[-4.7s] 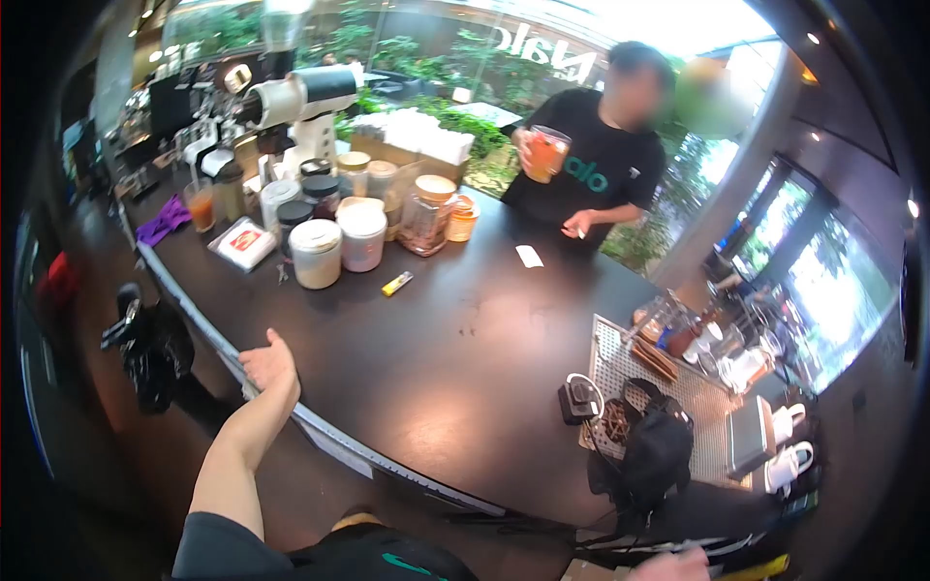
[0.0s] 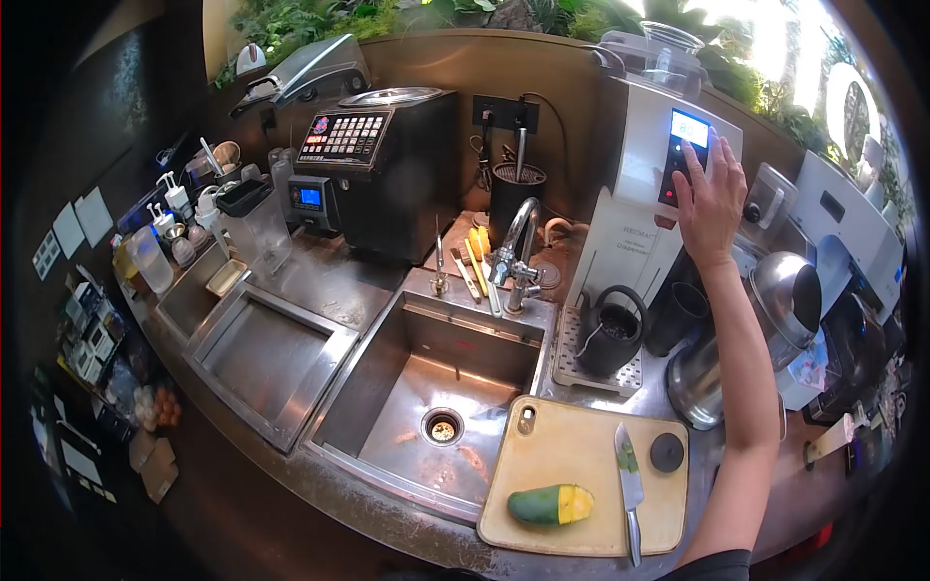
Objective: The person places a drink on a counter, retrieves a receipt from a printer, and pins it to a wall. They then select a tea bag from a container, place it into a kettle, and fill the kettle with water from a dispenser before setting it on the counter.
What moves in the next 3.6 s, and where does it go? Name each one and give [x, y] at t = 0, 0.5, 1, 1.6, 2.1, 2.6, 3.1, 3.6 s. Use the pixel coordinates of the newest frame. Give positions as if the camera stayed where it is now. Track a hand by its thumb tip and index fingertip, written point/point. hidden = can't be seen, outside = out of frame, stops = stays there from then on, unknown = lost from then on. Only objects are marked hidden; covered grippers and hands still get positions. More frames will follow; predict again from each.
round black kettle lid: [667, 452] [667, 452] [667, 452] [667, 452] [667, 437] [648, 310] [622, 316] [616, 320]

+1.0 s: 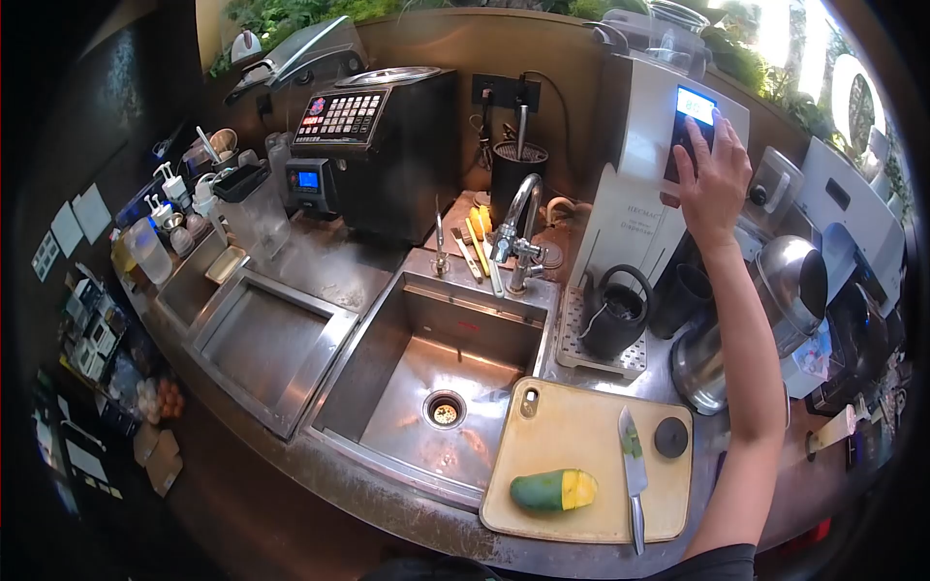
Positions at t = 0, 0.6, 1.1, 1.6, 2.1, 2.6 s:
round black kettle lid: [670, 437] [670, 437] [672, 421] [653, 291] [627, 297] [621, 300]
left hand: [328, 580]/outside outside outside outside outside outside
right hand: [681, 147]/[692, 122] [681, 398]/[690, 395] [681, 424]/[687, 416] [665, 292]/[667, 285] [645, 293]/[647, 283] [651, 309]/[654, 299]

